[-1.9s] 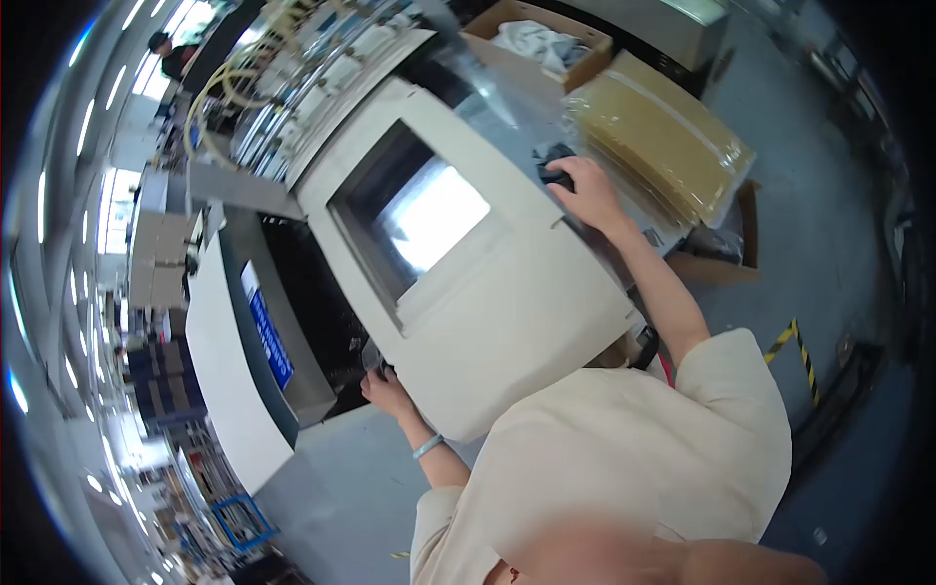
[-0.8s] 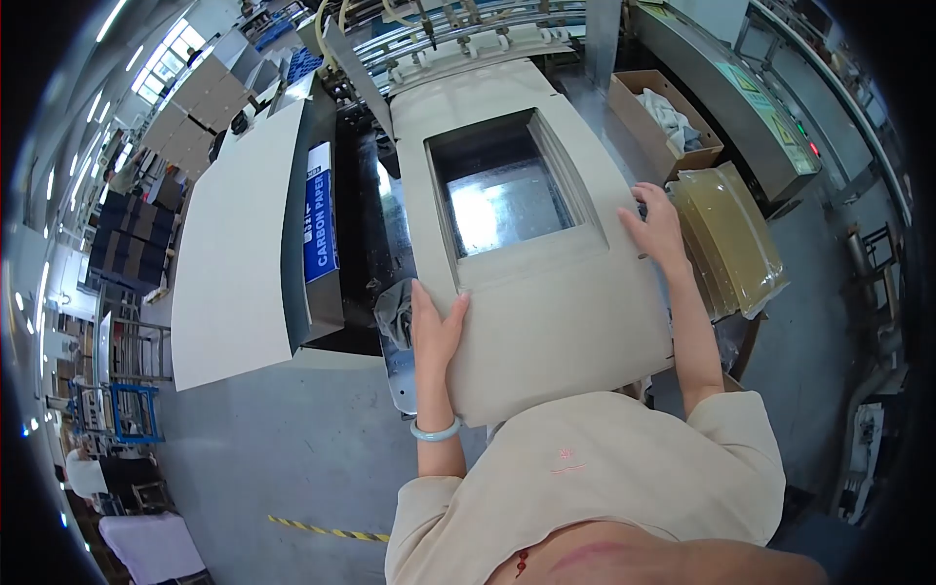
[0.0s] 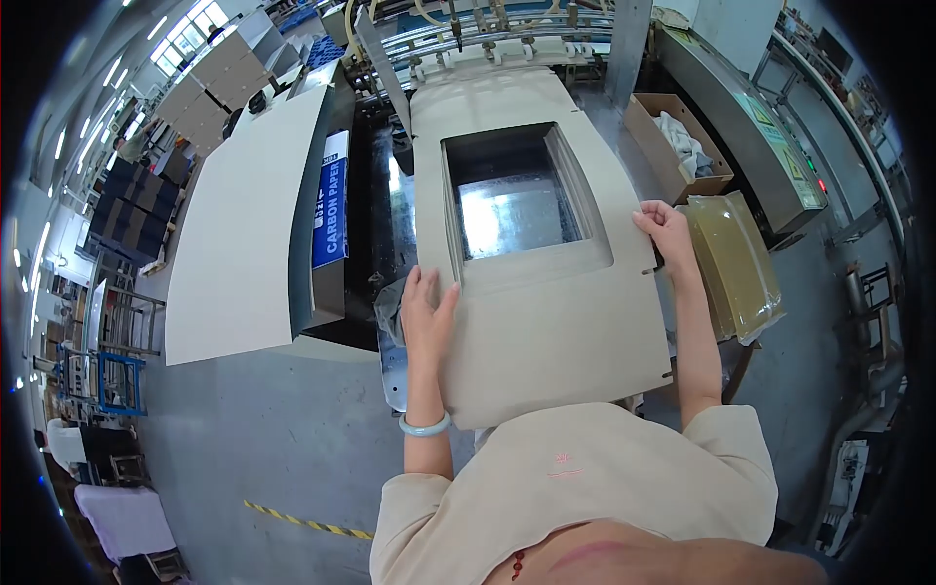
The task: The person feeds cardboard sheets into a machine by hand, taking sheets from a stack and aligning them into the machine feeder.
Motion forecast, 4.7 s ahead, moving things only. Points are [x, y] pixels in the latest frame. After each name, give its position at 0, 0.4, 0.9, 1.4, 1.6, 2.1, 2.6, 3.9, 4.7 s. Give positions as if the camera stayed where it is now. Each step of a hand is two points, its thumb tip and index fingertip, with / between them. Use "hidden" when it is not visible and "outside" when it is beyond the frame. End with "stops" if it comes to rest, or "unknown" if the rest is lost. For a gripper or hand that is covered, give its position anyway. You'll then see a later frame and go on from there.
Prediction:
cardboard sheet with window cutout: [535, 281] [534, 282] [541, 267] [528, 243] [522, 228] [516, 198] [510, 182] [516, 211] [518, 209]
left hand: [458, 290]/[420, 272] [448, 286]/[414, 274] [426, 263]/[423, 257] [416, 232]/[421, 232] [406, 213]/[410, 209] [390, 180]/[387, 171] [386, 169]/[382, 160] [407, 192]/[408, 186] [421, 214]/[423, 214]
right hand: [638, 218]/[637, 213] [636, 220]/[631, 215] [638, 207]/[627, 198] [627, 182]/[624, 174] [624, 160]/[622, 147] [614, 128]/[613, 114] [610, 113]/[610, 98] [604, 159]/[606, 152] [621, 167]/[600, 169]

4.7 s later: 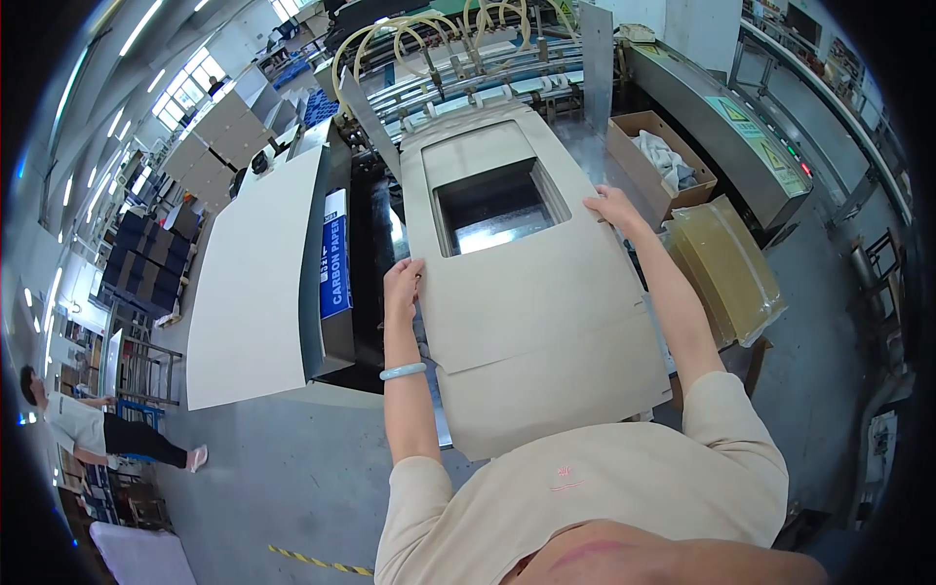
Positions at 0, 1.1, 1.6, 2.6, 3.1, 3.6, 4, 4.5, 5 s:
cardboard sheet with window cutout: [509, 249] [494, 174] [491, 170] [484, 159] [475, 154] [471, 150] [458, 153] stops
left hand: [419, 262]/[421, 262] [395, 235]/[416, 219] [402, 237]/[419, 217] [402, 239]/[424, 227] [402, 238]/[426, 226] [406, 233]/[421, 229] [404, 302]/[397, 294] [406, 363]/[396, 354] [341, 337]/[328, 328]
right hand: [601, 194]/[582, 199] [595, 166]/[576, 171] [589, 183]/[582, 173] [580, 183]/[585, 173] [574, 183]/[584, 171] [570, 188]/[577, 175] stops

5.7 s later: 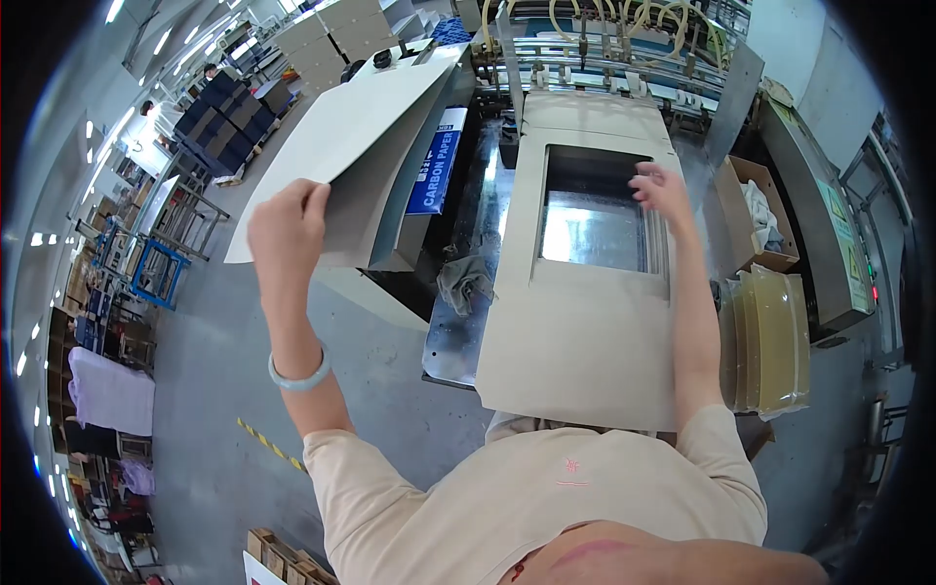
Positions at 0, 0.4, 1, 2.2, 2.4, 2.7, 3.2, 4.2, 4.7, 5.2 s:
plain cardboard sheet: [348, 129] [402, 200] [549, 228] [619, 176] [621, 176] [625, 172] [619, 149] [619, 125] [618, 132] [616, 123]
left hand: [323, 196]/[317, 207] [514, 294]/[501, 292] [382, 288]/[414, 291] [586, 213]/[596, 216] [586, 213]/[598, 216] [601, 211]/[611, 216] [608, 214]/[605, 212] stops
right hand: [637, 182]/[636, 172] [513, 202]/[499, 201] [680, 182]/[676, 179] [635, 273]/[629, 267] [645, 250]/[634, 256] [658, 221]/[648, 225] [655, 186]/[647, 189] [649, 153]/[645, 153] [642, 161]/[639, 162] [638, 158]/[633, 160]

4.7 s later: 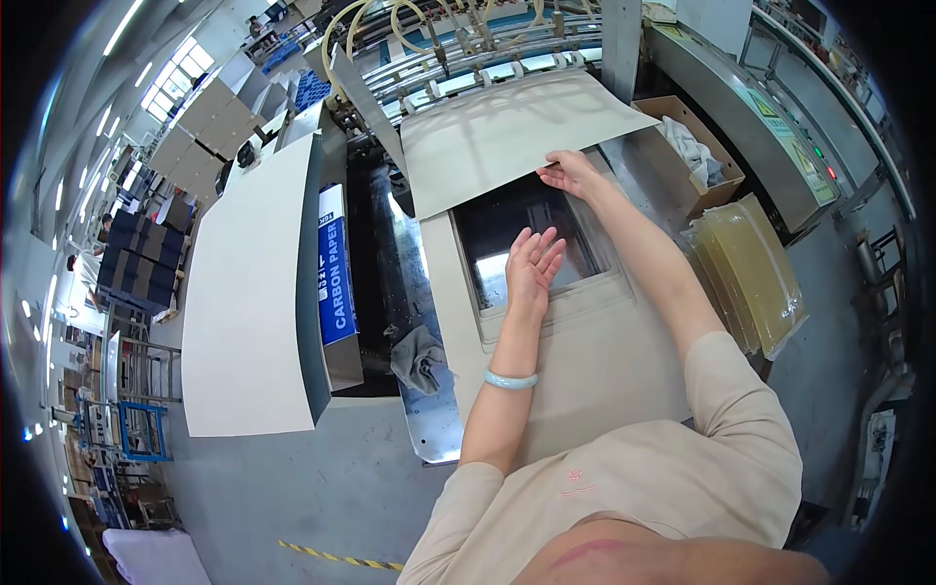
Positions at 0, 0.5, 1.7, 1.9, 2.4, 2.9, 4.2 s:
plain cardboard sheet: [509, 129] [503, 121] [517, 109] [517, 109] [517, 109] [517, 109] hidden
left hand: [534, 239]/[527, 232] [535, 239]/[530, 232] [474, 286]/[426, 266] [477, 297]/[428, 281] [444, 303]/[412, 294] [462, 349]/[436, 334] unknown
right hand: [546, 153]/[542, 155] [540, 151]/[536, 155] [607, 238]/[620, 205] [606, 238]/[619, 206] [667, 258]/[672, 246] [675, 266]/[677, 261] [598, 271]/[601, 269]

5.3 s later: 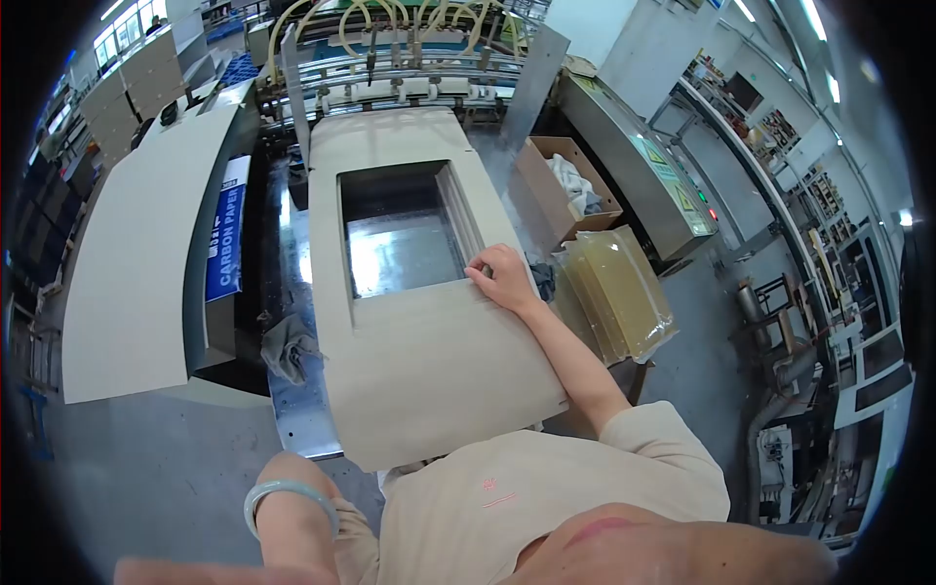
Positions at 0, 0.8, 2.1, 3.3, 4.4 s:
cardboard sheet with window cutout: [424, 310] [424, 310] [428, 318] [409, 250] [407, 265]

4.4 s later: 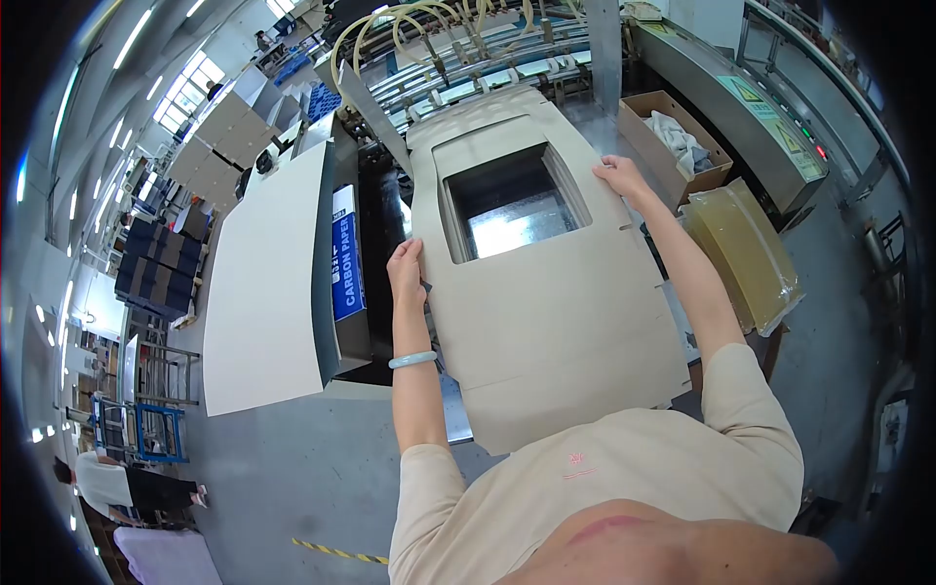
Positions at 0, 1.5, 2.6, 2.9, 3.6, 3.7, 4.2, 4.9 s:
cardboard sheet with window cutout: [526, 254] [509, 186] [504, 172] [500, 166] [490, 154] [491, 153] [476, 148] [476, 148]
left hand: [417, 241]/[420, 240] [410, 238]/[435, 218] [410, 240]/[434, 216] [409, 240]/[436, 217] [410, 238]/[438, 218] [410, 237]/[439, 217] [434, 220]/[438, 217] [422, 357]/[414, 351]

